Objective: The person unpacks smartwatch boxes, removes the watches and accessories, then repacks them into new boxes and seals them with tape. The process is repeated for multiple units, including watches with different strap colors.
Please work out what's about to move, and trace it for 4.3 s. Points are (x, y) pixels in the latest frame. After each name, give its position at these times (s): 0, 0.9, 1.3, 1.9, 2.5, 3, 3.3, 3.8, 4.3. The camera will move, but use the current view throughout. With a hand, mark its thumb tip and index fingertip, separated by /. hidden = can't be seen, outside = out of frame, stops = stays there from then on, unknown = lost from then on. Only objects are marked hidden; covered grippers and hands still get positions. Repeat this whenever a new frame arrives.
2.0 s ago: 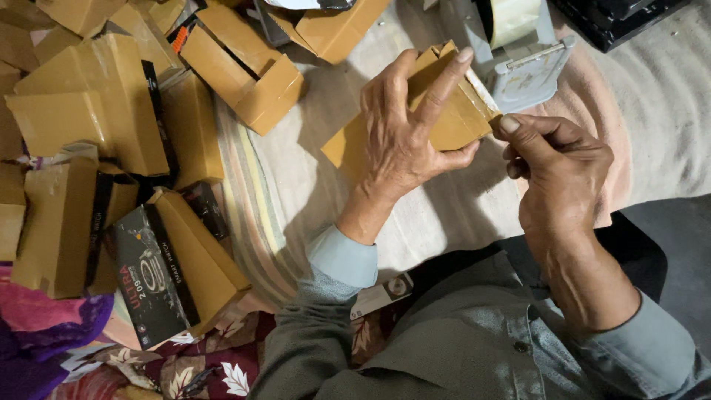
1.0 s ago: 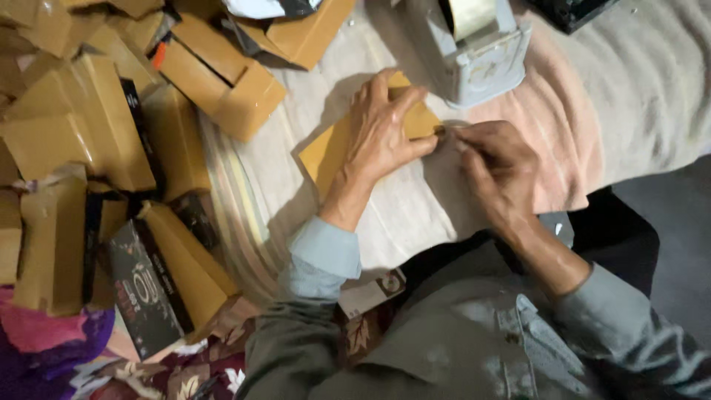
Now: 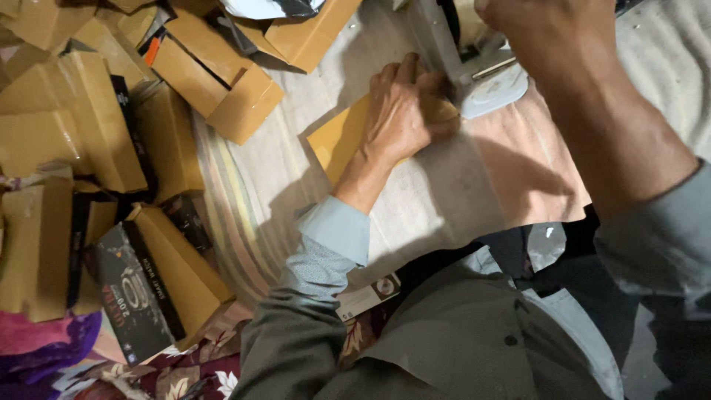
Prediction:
small brown cardboard box: (378, 131) (374, 134) (370, 132) (375, 129) (351, 112) (379, 148) (374, 155) (363, 151) (333, 137)
strip of clear tape: hidden (494, 111) (492, 107) (473, 118) (450, 184) (384, 155) (378, 149) (373, 159) hidden
left hand: (451, 124)/(442, 80) (469, 87)/(440, 83) (476, 94)/(434, 83) (424, 143)/(418, 73) (381, 114)/(327, 107) (391, 169)/(357, 167) (382, 180)/(337, 158) (365, 184)/(344, 129) (318, 105)/(281, 85)

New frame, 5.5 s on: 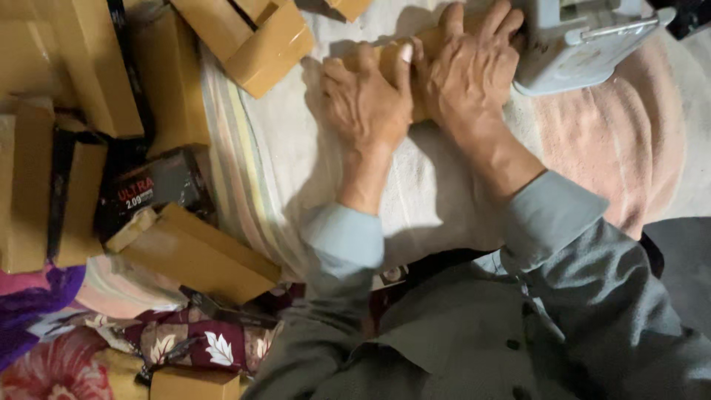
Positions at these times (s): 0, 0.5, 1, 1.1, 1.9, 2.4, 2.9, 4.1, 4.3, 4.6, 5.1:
small brown cardboard box: (420, 76) (415, 54) (381, 48) (379, 54) (383, 47) (380, 39) (368, 87) (384, 64) (390, 59) (394, 59) (413, 71)
left hand: (396, 47)/(358, 46) (392, 44)/(353, 51) (387, 71)/(350, 64) (384, 74)/(351, 71) (369, 68)/(348, 67) (426, 125)/(356, 27) (390, 140)/(345, 98) (372, 84)/(352, 87) (381, 100)/(353, 71) (362, 102)/(349, 70) (378, 87)/(320, 62)
right hand: (409, 44)/(459, 5) (421, 53)/(450, 21) (408, 74)/(450, 42) (420, 69)/(451, 47) (449, 78)/(463, 52) (409, 88)/(443, 19) (419, 166)/(452, 101) (437, 71)/(441, 49) (419, 73)/(439, 52) (407, 73)/(437, 47) (433, 59)/(466, 21)

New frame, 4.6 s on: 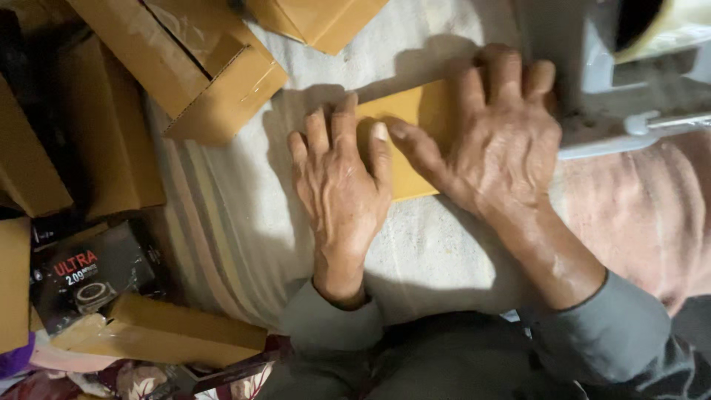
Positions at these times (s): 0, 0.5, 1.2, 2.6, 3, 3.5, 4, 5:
small brown cardboard box: (422, 142) (467, 221) (517, 352) outside outside stops
left hand: (364, 139)/(348, 97) (387, 130)/(310, 93) (348, 138)/(345, 117) (45, 93)/(41, 89) (490, 120)/(501, 112) outside outside outside
right hand: (426, 112)/(469, 80) (463, 100)/(515, 53) (506, 191)/(623, 119) (523, 238)/(506, 206) (529, 231)/(510, 224) (528, 251)/(506, 245) outside (431, 217)/(437, 214)

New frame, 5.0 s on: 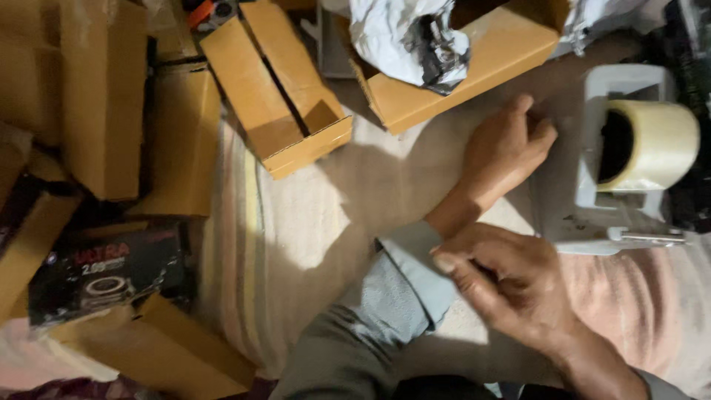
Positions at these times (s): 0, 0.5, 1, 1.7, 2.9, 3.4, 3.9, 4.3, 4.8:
black smartwatch box lid: outside outside outside outside (432, 226) (456, 246) (442, 245) (383, 237) (409, 222)
white box tray with smartwatch and accessories: hidden hidden hidden hidden (436, 218) (472, 247) (493, 251) (527, 261) (490, 235)
left hand: (551, 122)/(532, 112) (549, 123)/(528, 116) (553, 131)/(538, 119) (566, 129)/(545, 121) (401, 226)/(403, 222) (470, 258)/(442, 268) (440, 241)/(423, 238) (366, 249)/(354, 240) (405, 265)/(382, 201)
right hand: (445, 259)/(447, 259) (450, 249)/(454, 254) (633, 210)/(639, 210) outside (468, 286)/(456, 254) (458, 292)/(474, 243) (539, 293)/(544, 259) (537, 318)/(561, 269) (463, 293)/(518, 239)

